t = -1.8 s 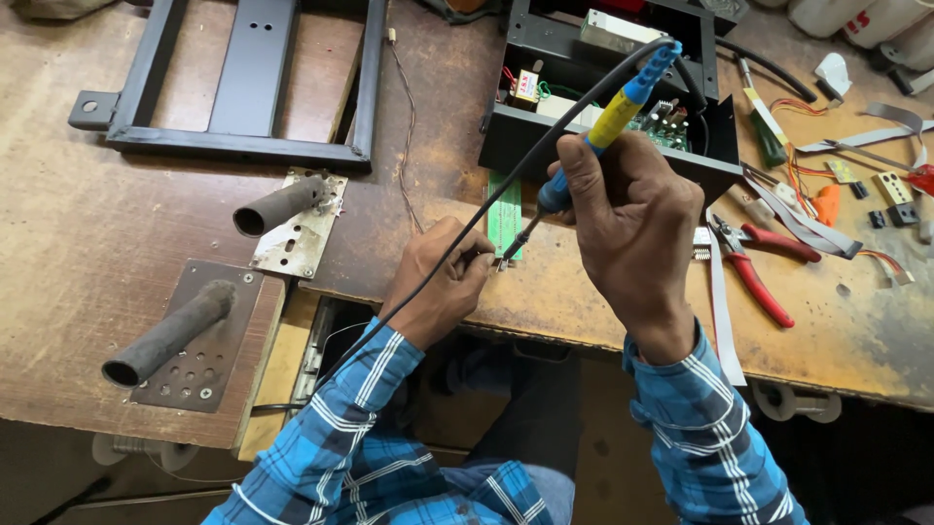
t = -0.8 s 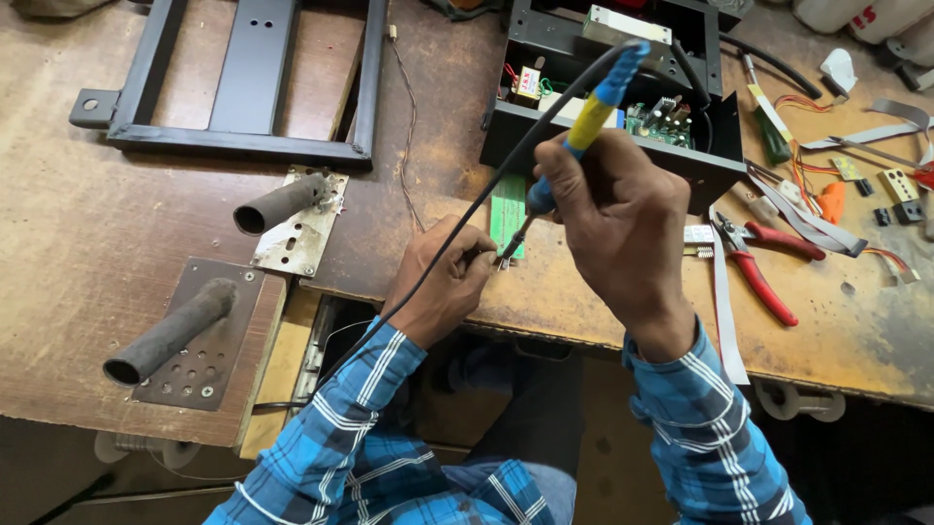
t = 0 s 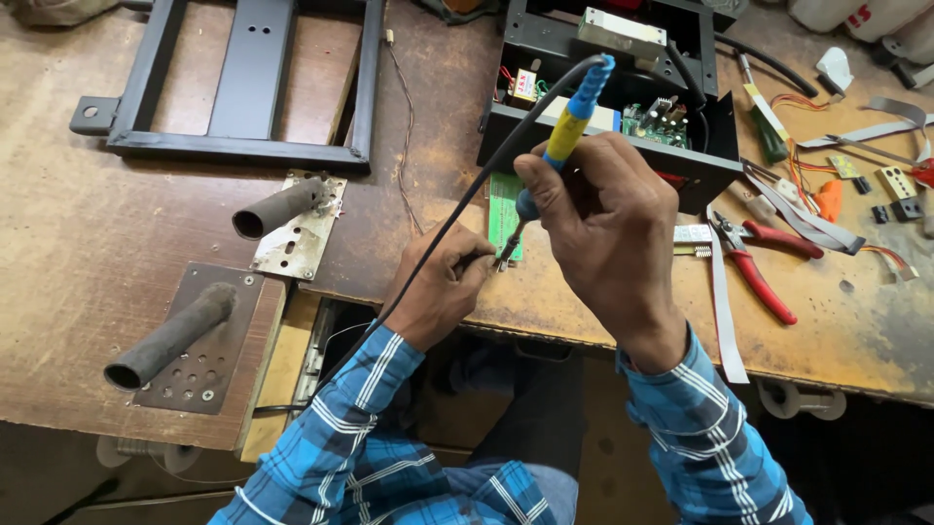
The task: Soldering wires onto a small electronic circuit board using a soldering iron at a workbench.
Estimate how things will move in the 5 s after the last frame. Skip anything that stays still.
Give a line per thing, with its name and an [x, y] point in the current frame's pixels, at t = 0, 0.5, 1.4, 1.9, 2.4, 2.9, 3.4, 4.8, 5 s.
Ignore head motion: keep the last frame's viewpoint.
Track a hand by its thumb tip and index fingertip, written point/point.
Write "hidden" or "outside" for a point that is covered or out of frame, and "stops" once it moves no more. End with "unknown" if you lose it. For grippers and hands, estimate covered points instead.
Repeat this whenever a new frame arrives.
blue and yellow soldering iron: [555, 157] [602, 137] [656, 186] [693, 199] [693, 215] [715, 228] [690, 247] [650, 227] [645, 226]
right hand: [519, 162]/[542, 156] [572, 139]/[579, 144] [635, 185]/[623, 180] [668, 201]/[655, 191] [675, 216]/[659, 203] [706, 225]/[680, 215] [650, 250]/[650, 229] [613, 230]/[597, 223] [608, 229]/[594, 224]

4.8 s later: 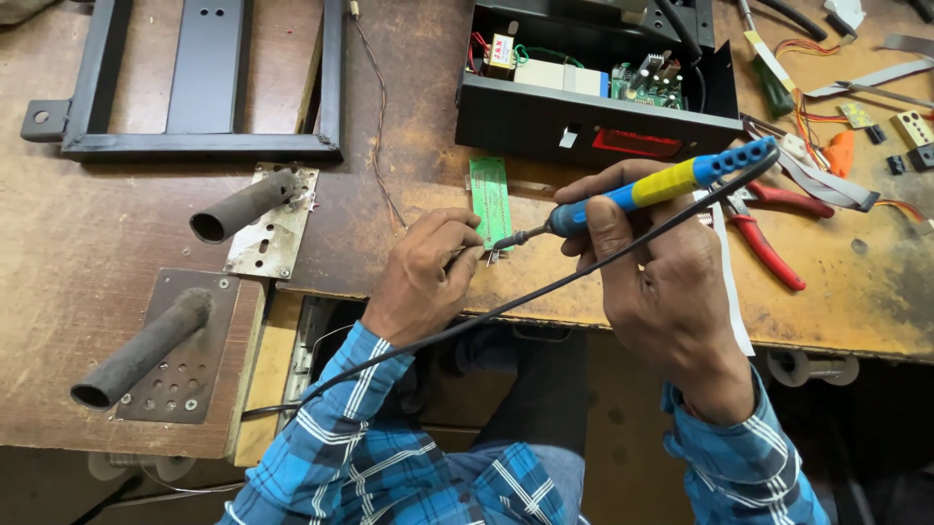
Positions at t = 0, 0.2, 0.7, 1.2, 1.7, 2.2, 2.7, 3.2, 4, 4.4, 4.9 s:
blue and yellow soldering iron: [633, 195] [628, 195] [615, 191] [575, 170] [597, 158] [592, 159] [570, 164] [566, 145] [546, 131] [546, 129] [556, 123]
right hand: [593, 202]/[577, 194] [588, 201]/[574, 196] [575, 198]/[564, 193] [542, 206]/[550, 162] [560, 180]/[570, 155] [556, 179]/[568, 156] [537, 187]/[549, 156] [533, 172]/[551, 150] [515, 157]/[536, 148] [513, 152]/[535, 145] [522, 145]/[545, 144]

